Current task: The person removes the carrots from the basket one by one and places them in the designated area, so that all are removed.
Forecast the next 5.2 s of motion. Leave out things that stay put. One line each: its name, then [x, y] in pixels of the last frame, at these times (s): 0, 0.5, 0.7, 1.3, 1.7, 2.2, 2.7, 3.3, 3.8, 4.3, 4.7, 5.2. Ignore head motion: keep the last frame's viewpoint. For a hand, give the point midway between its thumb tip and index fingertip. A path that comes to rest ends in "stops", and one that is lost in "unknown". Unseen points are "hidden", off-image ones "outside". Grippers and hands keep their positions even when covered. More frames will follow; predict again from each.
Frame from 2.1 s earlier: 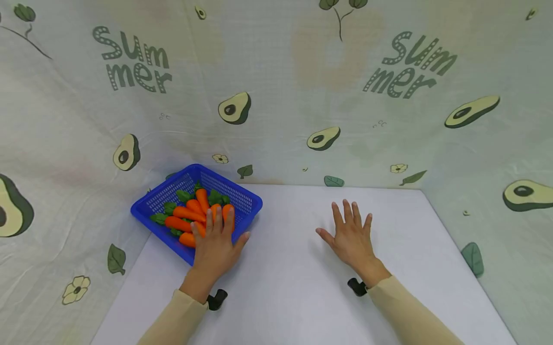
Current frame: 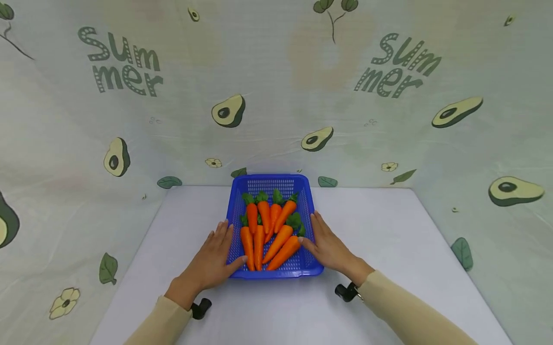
right hand: [308, 229] [307, 225] [306, 226] [309, 225] [295, 206] [259, 183] [258, 181] [262, 188] [262, 196] [255, 204] [255, 196] [248, 206]

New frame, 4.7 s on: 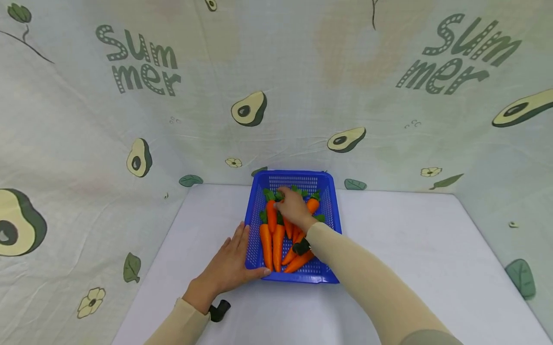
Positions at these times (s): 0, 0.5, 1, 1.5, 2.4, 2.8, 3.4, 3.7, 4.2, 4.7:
orange carrot with green leaves: [271, 216] [271, 214] [269, 213] [267, 213] [263, 219] [271, 216] [285, 215] [301, 215] [344, 214] [372, 221]
right hand: [276, 198] [270, 207] [269, 208] [266, 210] [261, 214] [270, 208] [287, 203] [302, 202] [347, 200] [376, 207]

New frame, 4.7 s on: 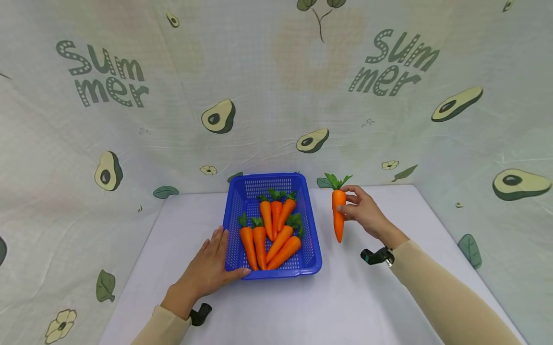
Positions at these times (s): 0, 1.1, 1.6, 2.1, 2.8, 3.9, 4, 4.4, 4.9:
orange carrot with green leaves: [339, 213] [331, 220] [324, 217] stops
right hand: [342, 200] [332, 208] [325, 207] [325, 208] [327, 209] [335, 208] [334, 206] [321, 187] [268, 192]

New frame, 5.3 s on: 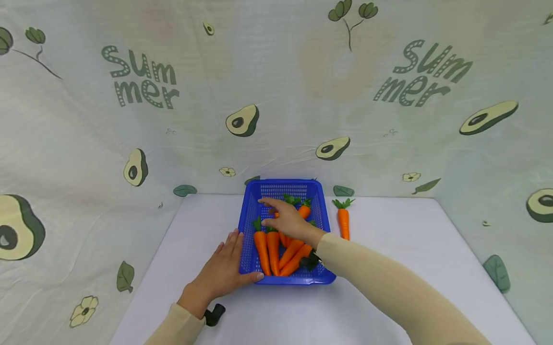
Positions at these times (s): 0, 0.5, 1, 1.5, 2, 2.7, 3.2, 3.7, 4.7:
orange carrot with green leaves: [262, 251] [262, 251] [259, 249] [259, 247] [255, 246] [253, 241] [255, 235] [257, 227] [270, 218]
right hand: [260, 213] [256, 234] [258, 235] [257, 240] [252, 237] [253, 230] [254, 222] [256, 215] [271, 205]

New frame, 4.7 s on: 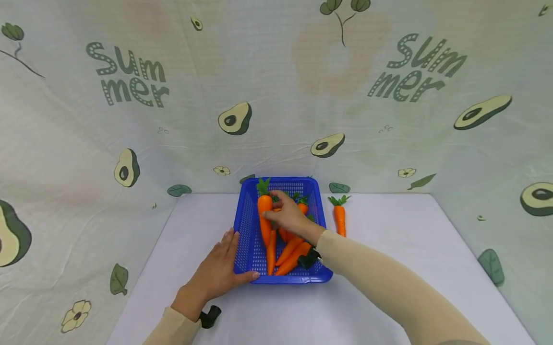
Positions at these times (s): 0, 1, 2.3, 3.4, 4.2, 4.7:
orange carrot with green leaves: [265, 218] [307, 207] [357, 218] [355, 226] stops
right hand: [265, 204] [309, 193] [361, 206] [358, 215] [363, 214] [364, 218]

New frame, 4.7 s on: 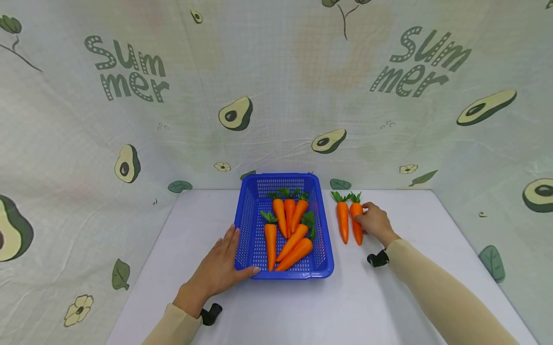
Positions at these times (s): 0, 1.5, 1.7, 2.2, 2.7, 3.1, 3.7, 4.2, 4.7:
orange carrot with green leaves: [270, 244] [270, 244] [270, 244] [270, 244] [270, 245] [265, 245] [253, 243] [250, 242] [253, 237]
right hand: [365, 215] [276, 208] [271, 216] [269, 226] [269, 232] [264, 235] [255, 233] [250, 233] [253, 224]

